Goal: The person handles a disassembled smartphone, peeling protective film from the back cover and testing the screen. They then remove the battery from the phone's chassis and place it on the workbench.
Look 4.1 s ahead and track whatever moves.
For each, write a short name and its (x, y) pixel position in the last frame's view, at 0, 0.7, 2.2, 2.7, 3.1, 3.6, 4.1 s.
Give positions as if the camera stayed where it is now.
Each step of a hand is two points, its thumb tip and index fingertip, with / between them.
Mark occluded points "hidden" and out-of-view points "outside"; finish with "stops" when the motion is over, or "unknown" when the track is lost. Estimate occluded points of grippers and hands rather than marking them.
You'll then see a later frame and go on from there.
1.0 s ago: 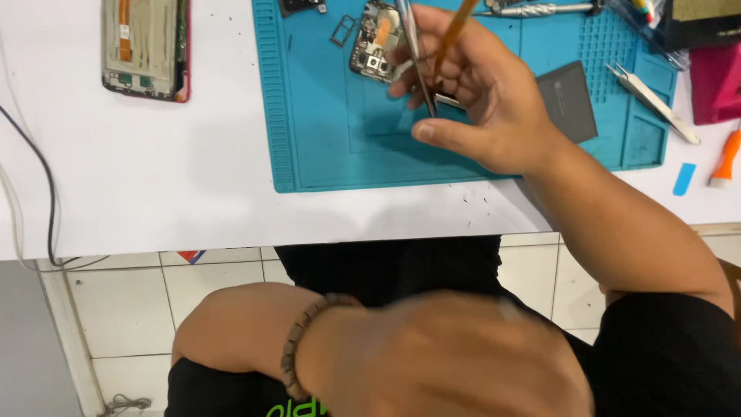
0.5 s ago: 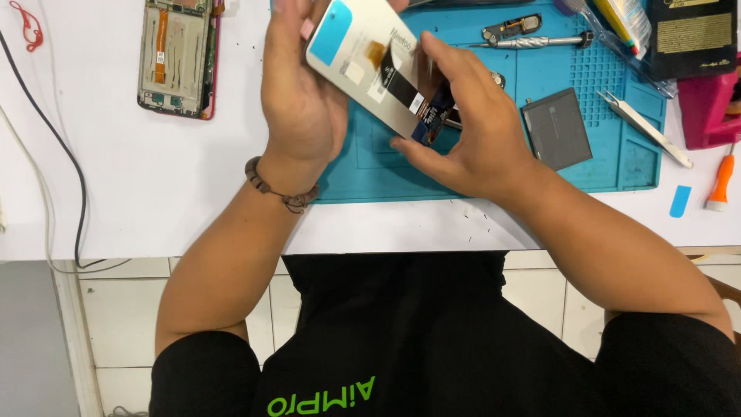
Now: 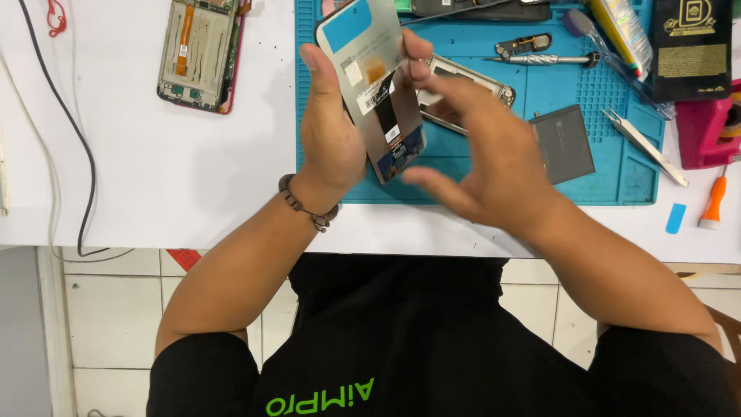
phone screen panel with flex cable: (370, 87) (400, 144) (383, 117) (383, 103) (377, 105) (364, 121) (303, 129)
blue protective film strip: (346, 24) (414, 84) hidden hidden hidden hidden hidden
left hand: (304, 57)/(416, 51) (370, 83)/(459, 70) (342, 51)/(429, 60) (341, 56)/(383, 24) (331, 61)/(361, 21) (323, 154)/(292, 53) (263, 132)/(249, 98)
right hand: (403, 182)/(426, 86) (439, 79)/(436, 87) unknown

